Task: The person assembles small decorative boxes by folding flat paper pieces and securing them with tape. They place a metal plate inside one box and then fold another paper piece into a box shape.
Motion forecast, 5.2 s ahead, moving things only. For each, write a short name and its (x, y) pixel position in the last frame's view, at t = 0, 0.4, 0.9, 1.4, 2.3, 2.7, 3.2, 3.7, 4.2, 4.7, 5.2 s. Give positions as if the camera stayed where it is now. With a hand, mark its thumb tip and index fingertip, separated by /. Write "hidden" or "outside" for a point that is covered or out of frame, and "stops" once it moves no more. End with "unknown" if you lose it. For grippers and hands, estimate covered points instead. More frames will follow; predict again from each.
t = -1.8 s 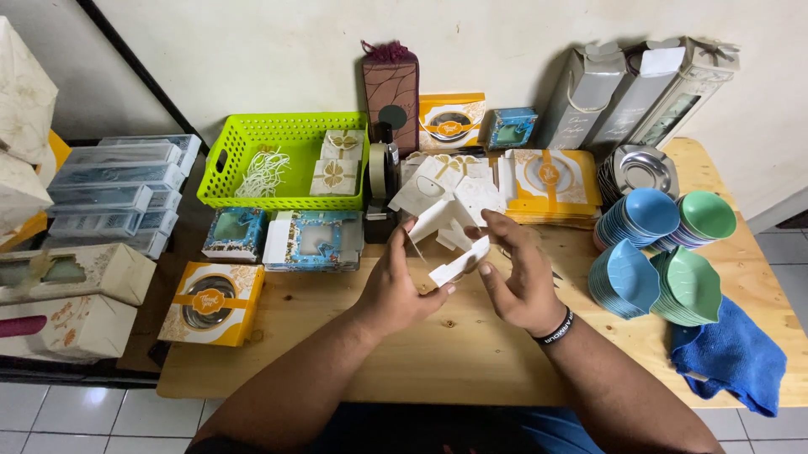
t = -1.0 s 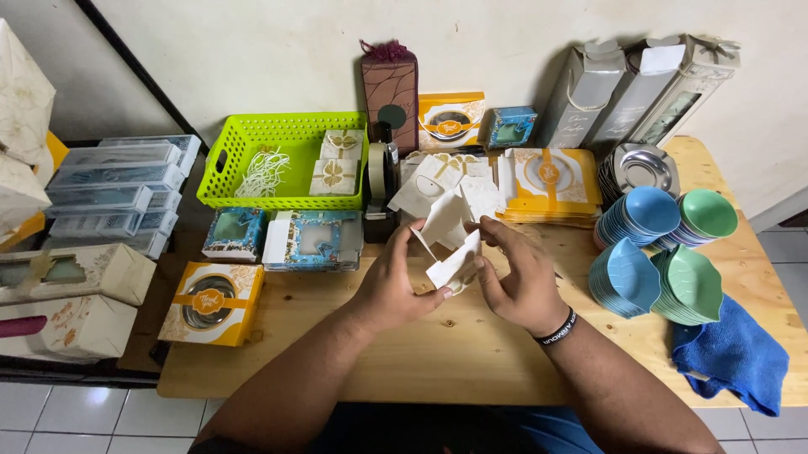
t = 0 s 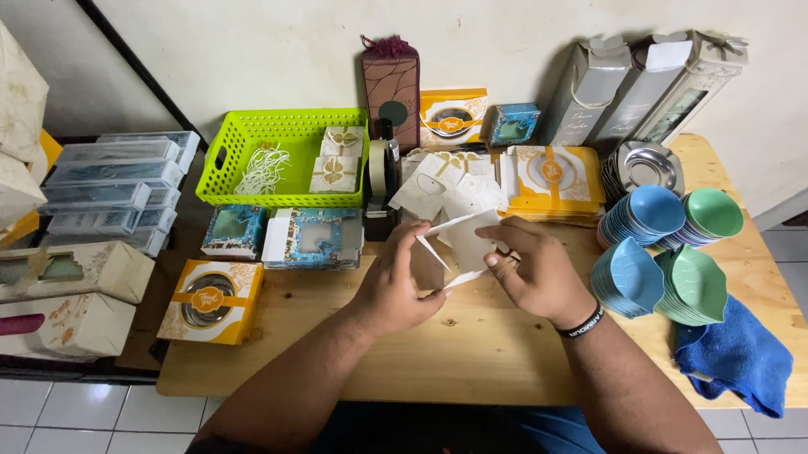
small white paper gift box: (457, 247) (459, 254) (461, 258) (458, 253) (453, 250) (450, 253) (449, 260) (449, 262) (448, 263) (451, 270) (450, 273)
left hand: (444, 289)/(426, 227) (453, 313)/(429, 233) (439, 296)/(444, 268) (435, 279)/(427, 248) (449, 296)/(430, 219) (438, 275)/(428, 224) (459, 306)/(433, 222) (443, 302)/(438, 223) (432, 302)/(426, 218) (428, 308)/(443, 229) (432, 308)/(435, 223)
right hand: (486, 255)/(479, 236) (508, 244)/(479, 224) (489, 260)/(479, 228) (491, 253)/(483, 225) (492, 249)/(483, 226) (474, 253)/(483, 234) (457, 266)/(457, 239) (465, 269)/(465, 241) (464, 268)/(463, 234) (464, 271)/(479, 238) (469, 259)/(463, 245)

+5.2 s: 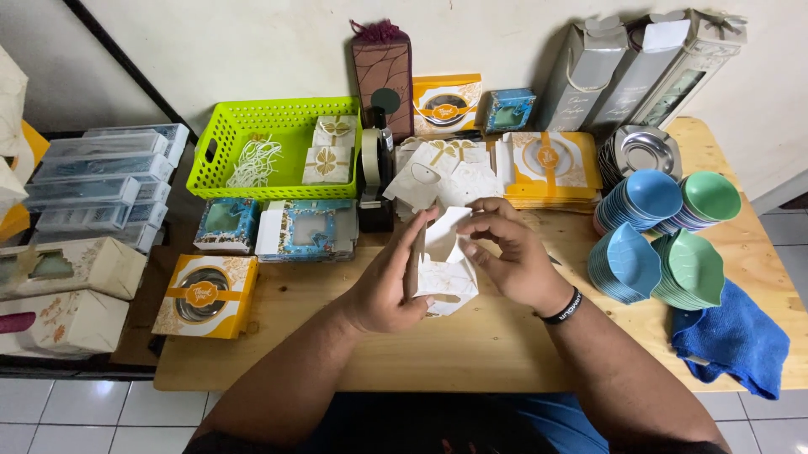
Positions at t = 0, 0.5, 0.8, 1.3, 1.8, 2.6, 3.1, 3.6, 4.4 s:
small white paper gift box: (444, 261) (447, 271) (450, 272) (448, 260) (447, 258) (451, 258) (443, 258) (436, 249) (432, 251)
left hand: (427, 297)/(427, 211) (431, 304)/(431, 218) (441, 305)/(434, 217) (448, 298)/(437, 228) (446, 282)/(439, 223) (439, 280)/(444, 225) (437, 265)/(432, 226) (428, 252)/(412, 219) (425, 246)/(414, 224)
right hand: (463, 247)/(456, 233) (462, 252)/(445, 233) (474, 253)/(471, 219) (457, 304)/(444, 258) (451, 297)/(436, 250) (452, 301)/(439, 228) (448, 296)/(434, 254) (439, 290)/(439, 252) (435, 296)/(437, 261)

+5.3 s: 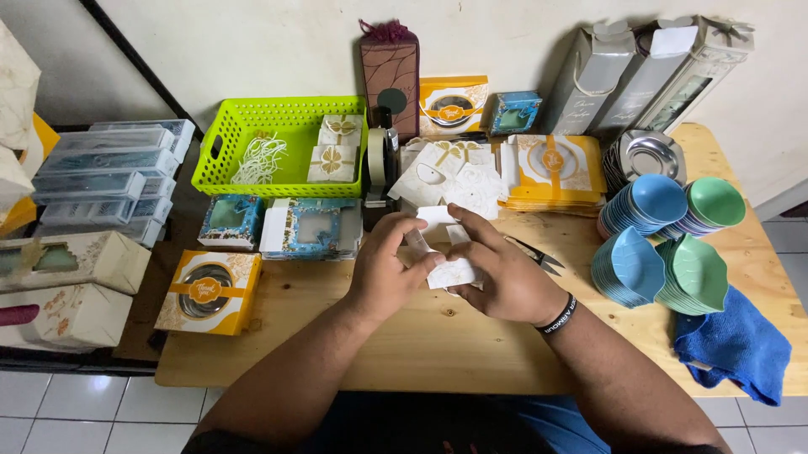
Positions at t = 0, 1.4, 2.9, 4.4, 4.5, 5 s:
left hand: (439, 255)/(421, 224) (430, 256)/(432, 219) (444, 270)/(430, 253) (441, 275)/(432, 266) (439, 274)/(430, 266) (438, 264)/(427, 259)

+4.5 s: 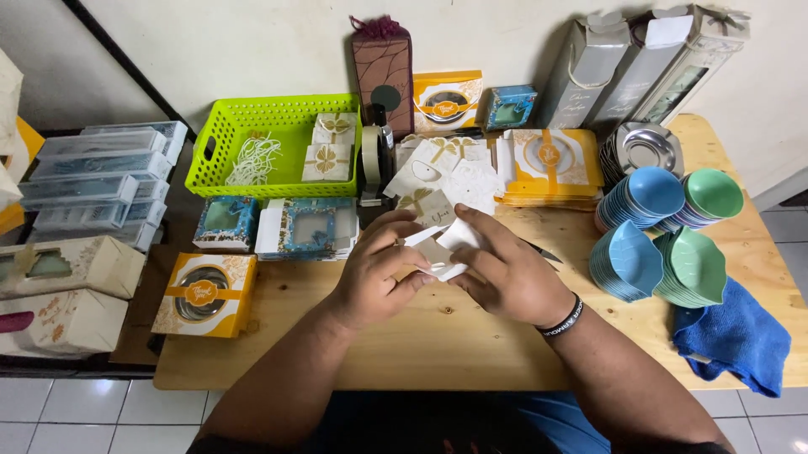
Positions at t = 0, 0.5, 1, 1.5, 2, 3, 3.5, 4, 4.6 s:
small white paper gift box: (438, 243) (432, 242) (426, 241) (444, 241) (442, 247) (451, 256) stops
left hand: (435, 272)/(426, 265) (434, 262)/(423, 257) (422, 249)/(400, 201) (450, 300)/(419, 200) (449, 288)/(424, 212) (446, 296)/(445, 248) (446, 290)/(437, 235) (444, 290)/(437, 234) (441, 289)/(430, 226)
right hand: (453, 274)/(452, 252) (441, 278)/(441, 250) (438, 284)/(443, 251) (449, 277)/(456, 220) (462, 257)/(450, 240) (450, 294)/(449, 242) (466, 288)/(455, 242) (468, 288)/(451, 244) (463, 291)/(458, 224)

